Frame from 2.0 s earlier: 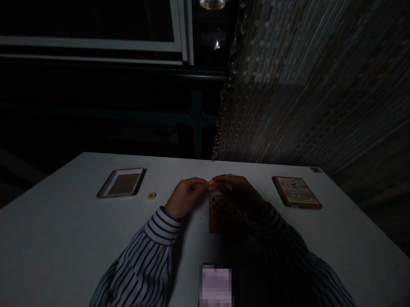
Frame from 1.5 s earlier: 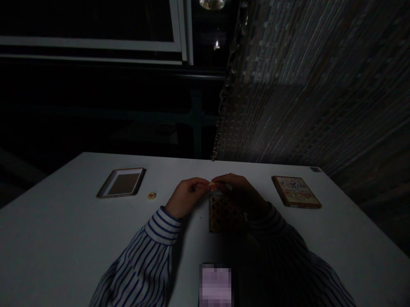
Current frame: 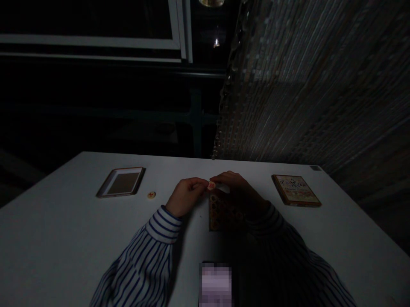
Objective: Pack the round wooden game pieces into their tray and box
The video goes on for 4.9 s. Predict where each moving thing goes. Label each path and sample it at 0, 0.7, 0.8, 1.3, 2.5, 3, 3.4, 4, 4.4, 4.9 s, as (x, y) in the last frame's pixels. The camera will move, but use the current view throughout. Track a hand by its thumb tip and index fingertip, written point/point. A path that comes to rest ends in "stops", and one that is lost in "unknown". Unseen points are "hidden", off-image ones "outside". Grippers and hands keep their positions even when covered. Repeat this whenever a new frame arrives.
left hand: (209, 183)/(212, 188) (210, 185)/(211, 188) (209, 185)/(211, 187) (206, 189)/(207, 189) stops
right hand: (212, 191)/(209, 183) (214, 191)/(211, 185) (214, 190)/(212, 185) (217, 195)/(215, 190) (215, 203)/(219, 202) (215, 204)/(219, 202) (216, 205)/(220, 203) (216, 204)/(220, 203) (223, 195)/(221, 192) (224, 185)/(221, 185)

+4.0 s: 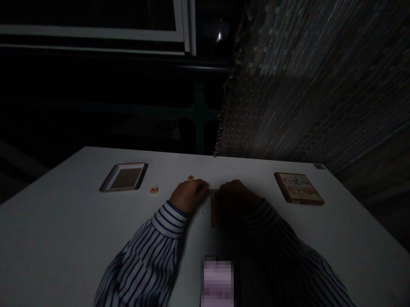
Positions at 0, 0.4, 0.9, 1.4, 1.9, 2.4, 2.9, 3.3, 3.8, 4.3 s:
left hand: (208, 189)/(210, 187) (207, 186)/(208, 185) (201, 176)/(203, 175) (181, 169)/(182, 167) (160, 180)/(162, 179) (172, 191)/(172, 187) (177, 197)/(175, 190) (177, 196)/(175, 191) (177, 194)/(176, 191) (181, 195)/(179, 187)
right hand: (218, 201)/(223, 200) (226, 192)/(224, 188) (227, 182)/(225, 182) (224, 177)/(221, 174) (212, 178)/(207, 173) (196, 183)/(191, 182) (187, 191)/(184, 189) (187, 194)/(185, 190) (190, 192)/(188, 189) (197, 189)/(195, 185)

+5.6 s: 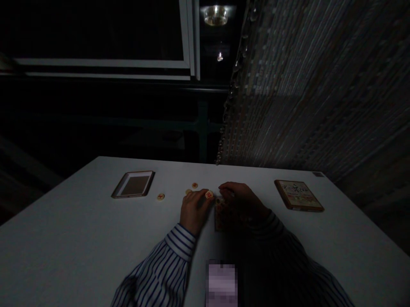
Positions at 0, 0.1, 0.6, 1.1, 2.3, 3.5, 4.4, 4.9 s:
left hand: (212, 198)/(210, 192) (213, 199)/(210, 193) (213, 202)/(211, 198) (214, 205)/(212, 199) (210, 202)/(212, 201) (206, 200)/(207, 198) (208, 200)/(208, 200) (209, 202)/(209, 202)
right hand: (222, 191)/(218, 190) (223, 191)/(219, 191) (218, 195)/(217, 197) (215, 200)/(214, 201) (217, 198)/(213, 202) (215, 199)/(211, 201) stops

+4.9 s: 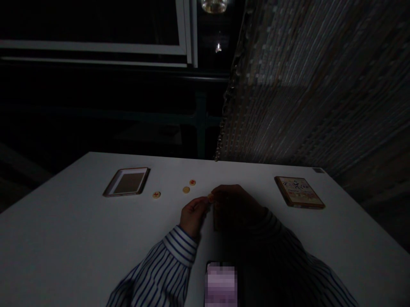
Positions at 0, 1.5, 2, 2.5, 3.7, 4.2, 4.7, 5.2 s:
right hand: (214, 197)/(212, 197) (217, 198)/(212, 196) (219, 197)/(214, 196) (225, 198)/(219, 194) (220, 200)/(216, 200) (221, 201)/(215, 200) (220, 203)/(215, 199) (219, 204)/(214, 198)

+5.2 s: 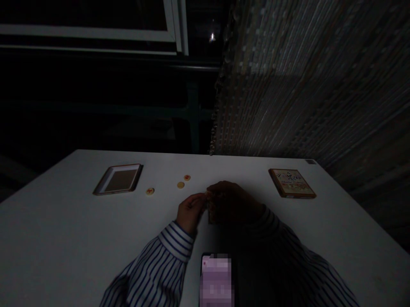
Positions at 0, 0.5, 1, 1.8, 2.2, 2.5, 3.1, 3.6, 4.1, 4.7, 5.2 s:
left hand: (206, 197)/(206, 195) (206, 196)/(206, 195) (202, 195)/(200, 193) (200, 197)/(201, 195) (201, 197)/(201, 195) (201, 198)/(201, 195) (200, 198)/(201, 195) (201, 198)/(201, 195) (201, 198)/(201, 195) (184, 191)/(183, 186) (179, 190)/(177, 184)
right hand: (213, 198)/(208, 192) (211, 196)/(209, 193) (215, 191)/(213, 192) (213, 191)/(214, 190) (211, 192)/(217, 194) (211, 193)/(217, 194) (210, 194)/(216, 196) (210, 194)/(215, 195) (210, 193)/(216, 196) (205, 184)/(204, 181) (190, 186)/(189, 185)

